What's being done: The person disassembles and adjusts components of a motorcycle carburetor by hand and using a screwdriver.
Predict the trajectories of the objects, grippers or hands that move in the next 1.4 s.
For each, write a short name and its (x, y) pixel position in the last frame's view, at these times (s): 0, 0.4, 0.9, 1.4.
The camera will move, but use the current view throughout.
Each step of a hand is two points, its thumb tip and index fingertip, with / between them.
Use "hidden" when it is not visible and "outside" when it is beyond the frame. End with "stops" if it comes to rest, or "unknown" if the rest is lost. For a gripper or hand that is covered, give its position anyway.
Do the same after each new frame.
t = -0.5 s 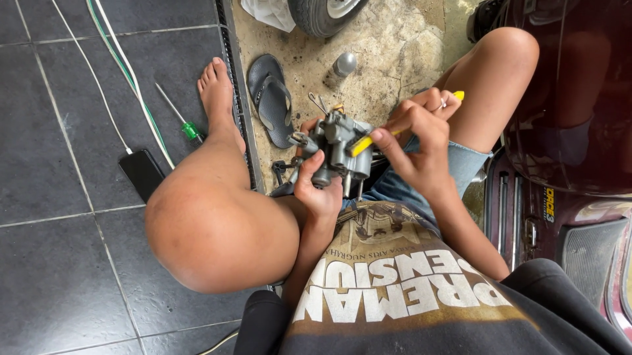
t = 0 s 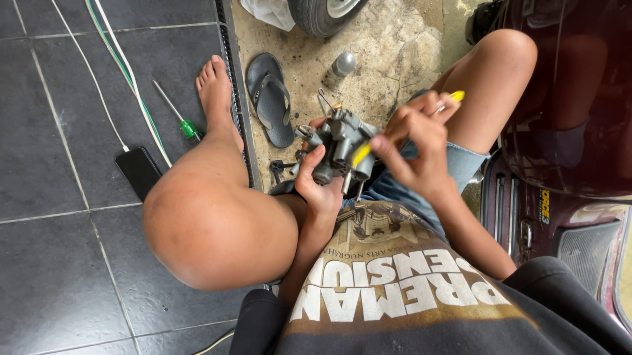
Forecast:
yellow toothbrush: (406, 127) (398, 129) (400, 127) (427, 123)
left hand: (323, 148)/(323, 121) (321, 145)/(320, 122) (323, 153)/(332, 126) (362, 172)/(333, 127)
right hand: (370, 142)/(382, 143) (362, 146)/(375, 147) (360, 142)/(373, 142) (382, 133)/(397, 135)

